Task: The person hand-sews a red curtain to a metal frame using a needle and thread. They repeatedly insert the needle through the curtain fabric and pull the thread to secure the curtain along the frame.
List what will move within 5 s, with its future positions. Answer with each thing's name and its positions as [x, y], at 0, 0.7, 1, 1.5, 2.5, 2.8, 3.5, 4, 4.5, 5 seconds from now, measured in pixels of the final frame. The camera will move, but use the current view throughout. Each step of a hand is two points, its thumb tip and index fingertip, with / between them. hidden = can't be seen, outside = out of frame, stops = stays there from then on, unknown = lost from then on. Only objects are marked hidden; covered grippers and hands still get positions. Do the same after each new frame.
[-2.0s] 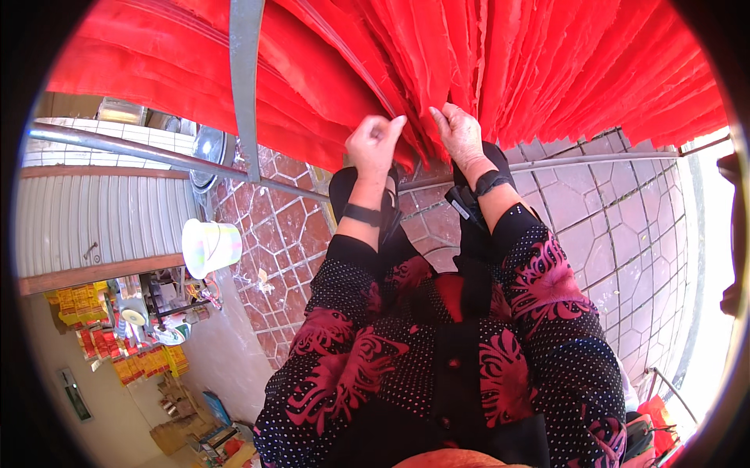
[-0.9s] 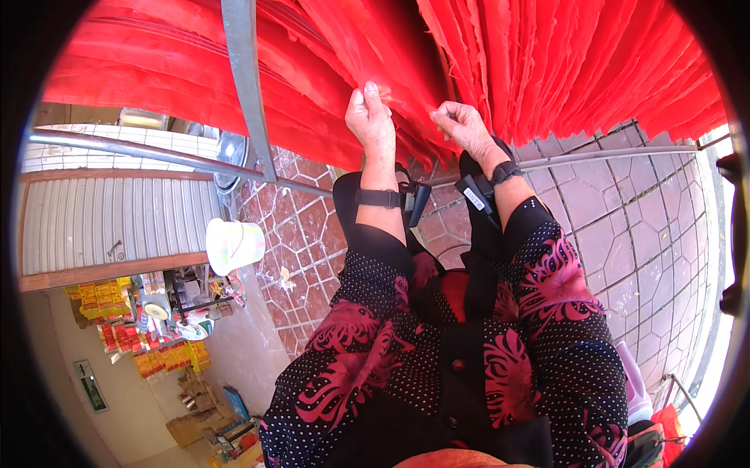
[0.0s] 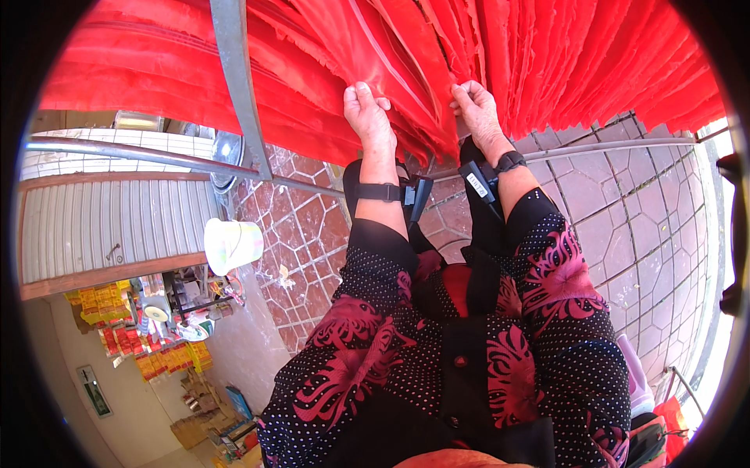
red pleated curtain: [416, 53] [415, 61] [415, 62] [414, 66] [418, 49] [418, 33] outside outside outside outside
left hand: [357, 80]/[364, 85] [385, 80]/[395, 90] [371, 82]/[376, 86] [425, 87]/[418, 86] [398, 52]/[393, 50] [378, 18]/[354, 6] outside outside unknown
right hand: [452, 86]/[455, 95] [448, 80]/[448, 79] [457, 80]/[450, 81] [458, 78]/[448, 81] [461, 77]/[453, 85] [459, 80]/[452, 84] [387, 4]/outside outside outside unknown

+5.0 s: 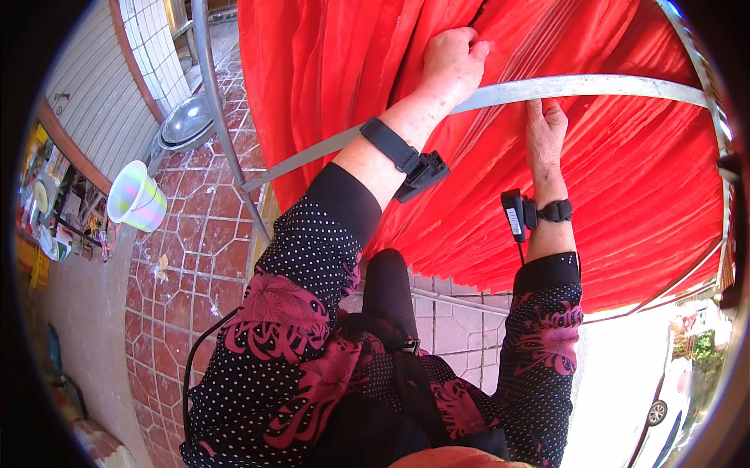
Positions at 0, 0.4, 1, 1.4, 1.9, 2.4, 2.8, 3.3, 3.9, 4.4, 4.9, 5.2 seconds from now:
red pleated curtain: [498, 140] [485, 147] [478, 156] [476, 156] [472, 155] [473, 151] [462, 149] [458, 140] [465, 140] [463, 138] [468, 135] [462, 140]
thin white thread: hidden hidden hidden hidden [504, 102] [511, 113] [482, 117] [460, 144] [451, 161] [492, 124] [485, 99] [469, 126]
left hand: [490, 47]/[476, 41] [489, 63]/[474, 53] [466, 46]/[455, 45] [460, 43]/[449, 41] [459, 42]/[445, 39] [457, 43]/[445, 39] [454, 40]/[451, 41] [453, 32]/[435, 23] [466, 30]/[449, 24] [467, 34]/[443, 18] [466, 40]/[468, 37] [462, 35]/[461, 32]
right hand: [532, 87]/[524, 91] [511, 88]/[505, 88] [519, 104]/[538, 93] [505, 99]/[510, 95] [499, 103]/[503, 103] [507, 117]/[509, 112] [486, 128]/[487, 117] [452, 159]/[455, 157] [443, 180]/[446, 171] [489, 138]/[497, 127] [487, 111]/[490, 102] [465, 145]/[466, 136]

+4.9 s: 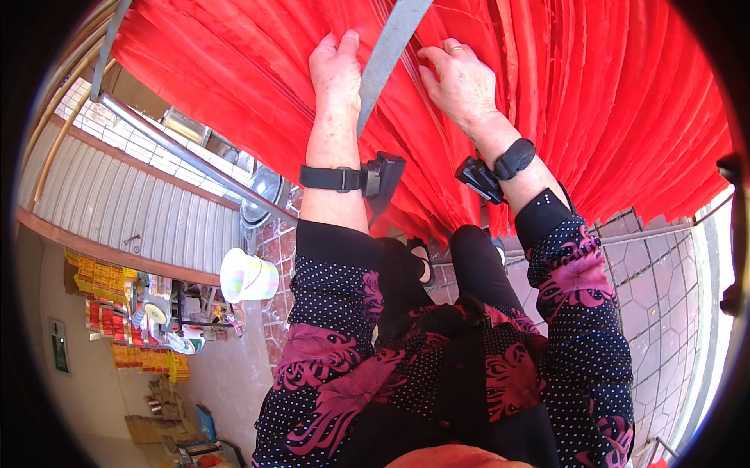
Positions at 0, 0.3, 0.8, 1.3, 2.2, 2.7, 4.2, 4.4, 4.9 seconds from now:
red pleated curtain: [428, 99] [434, 105] [433, 106] [430, 105] [439, 120] [443, 114] [451, 74] [448, 74] [445, 77]
thin white thread: [417, 56] [440, 84] [442, 87] [421, 85] [407, 67] [403, 68] [392, 31] [388, 25] [392, 21]
right hand: [428, 66]/[425, 55] [448, 104]/[446, 95] [444, 103]/[450, 87] [424, 99]/[426, 87] [411, 78]/[411, 75] [406, 81]/[402, 74] [407, 52]/[395, 38] [400, 43]/[388, 29] [414, 40]/[401, 31]

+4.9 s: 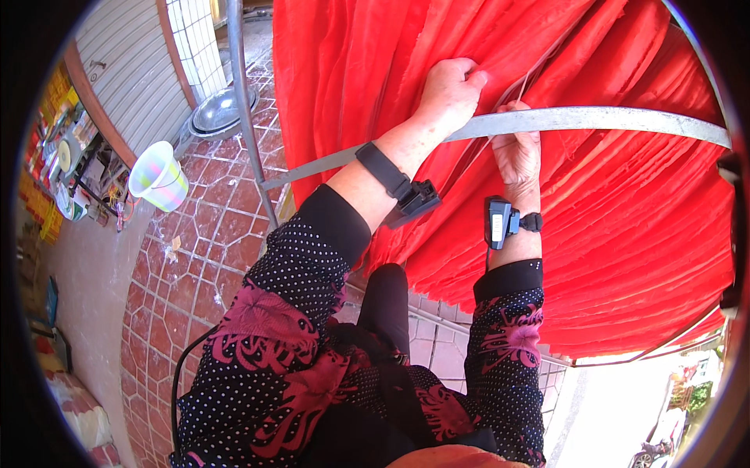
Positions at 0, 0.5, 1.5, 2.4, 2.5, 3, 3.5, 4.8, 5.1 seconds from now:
red pleated curtain: [510, 158] [509, 162] [510, 160] [477, 188] [472, 189] [451, 189] [483, 201] [500, 211] [498, 216]
thin white thread: [519, 94] [525, 85] [530, 79] [485, 137] [482, 142] [472, 158] [458, 171] [457, 206] [464, 210]
left hand: [484, 74]/[479, 74] [487, 81]/[479, 77] [539, 9]/[534, 11] [463, 100]/[461, 90] [451, 133]/[451, 123] [444, 184]/[433, 171] [438, 196]/[430, 193] [432, 196]/[432, 199] [423, 188]/[425, 191]
right hand: [520, 120]/[514, 104] [537, 107]/[522, 79] [529, 85]/[520, 82] [472, 135]/[465, 124] [470, 140]/[465, 130] [455, 164]/[453, 155] [457, 176]/[459, 169] [459, 209]/[462, 202] [465, 211]/[468, 205]

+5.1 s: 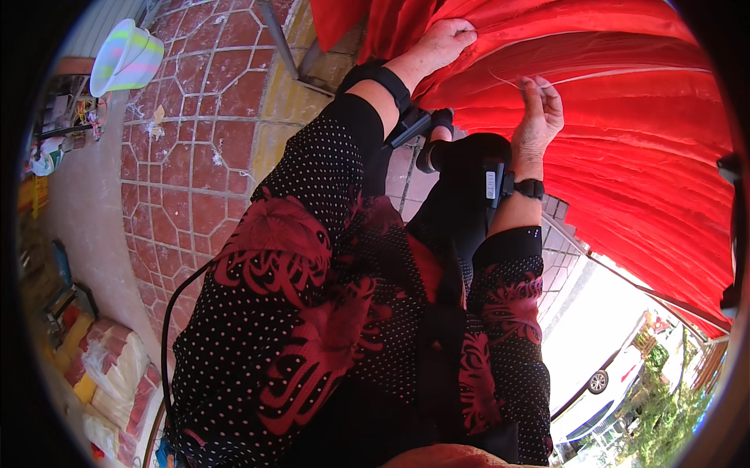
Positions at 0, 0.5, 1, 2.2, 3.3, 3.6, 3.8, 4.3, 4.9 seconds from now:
red pleated curtain: [568, 105] [562, 100] [536, 69] [510, 53] [515, 52] [514, 51] [509, 48] [500, 55] [541, 96]
thin white thread: [530, 82] [511, 84] hidden hidden hidden hidden hidden hidden hidden
left hand: [477, 34]/[478, 36] [475, 40]/[477, 42] [478, 59]/[479, 62] [479, 79]/[479, 83] [493, 58]/[490, 44] [488, 34]/[471, 39] [475, 30]/[461, 39] [484, 59]/[475, 53] [466, 49]/[462, 51]
right hand: [531, 83]/[538, 78] [501, 90]/[512, 80] [514, 87]/[557, 99] [503, 74]/[502, 72] [503, 72]/[496, 70] [508, 74]/[500, 72] [517, 78]/[508, 74] [509, 77]/[501, 75] [535, 93]/[524, 91]

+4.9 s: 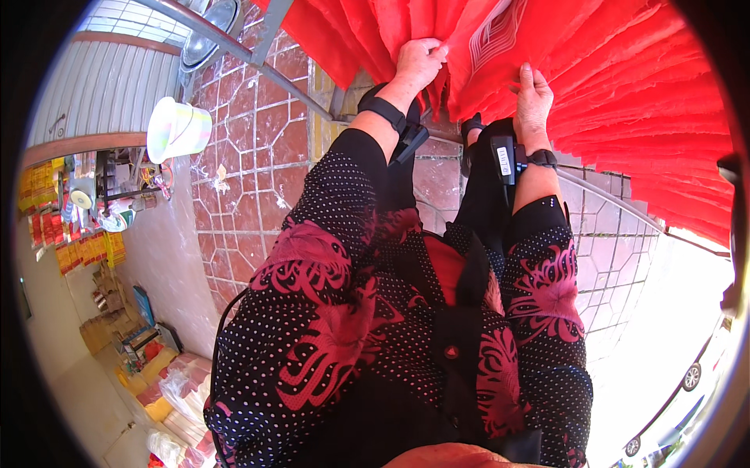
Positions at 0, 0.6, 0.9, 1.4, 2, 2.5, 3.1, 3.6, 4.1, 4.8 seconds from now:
red pleated curtain: [533, 64] [549, 65] [553, 62] [557, 55] outside outside outside outside outside outside
left hand: [446, 48]/[445, 52] [421, 44]/[419, 42] [403, 36]/[403, 39] [395, 37]/[395, 41] [411, 53]/[410, 62] [424, 61]/[419, 66] [424, 60]/[417, 66] outside outside outside
right hand: [525, 64]/[515, 66] [530, 63]/[520, 63] [537, 66]/[527, 66] [539, 68]/[529, 67] [506, 64]/[504, 66] [498, 11]/[510, 11] outside outside outside unknown

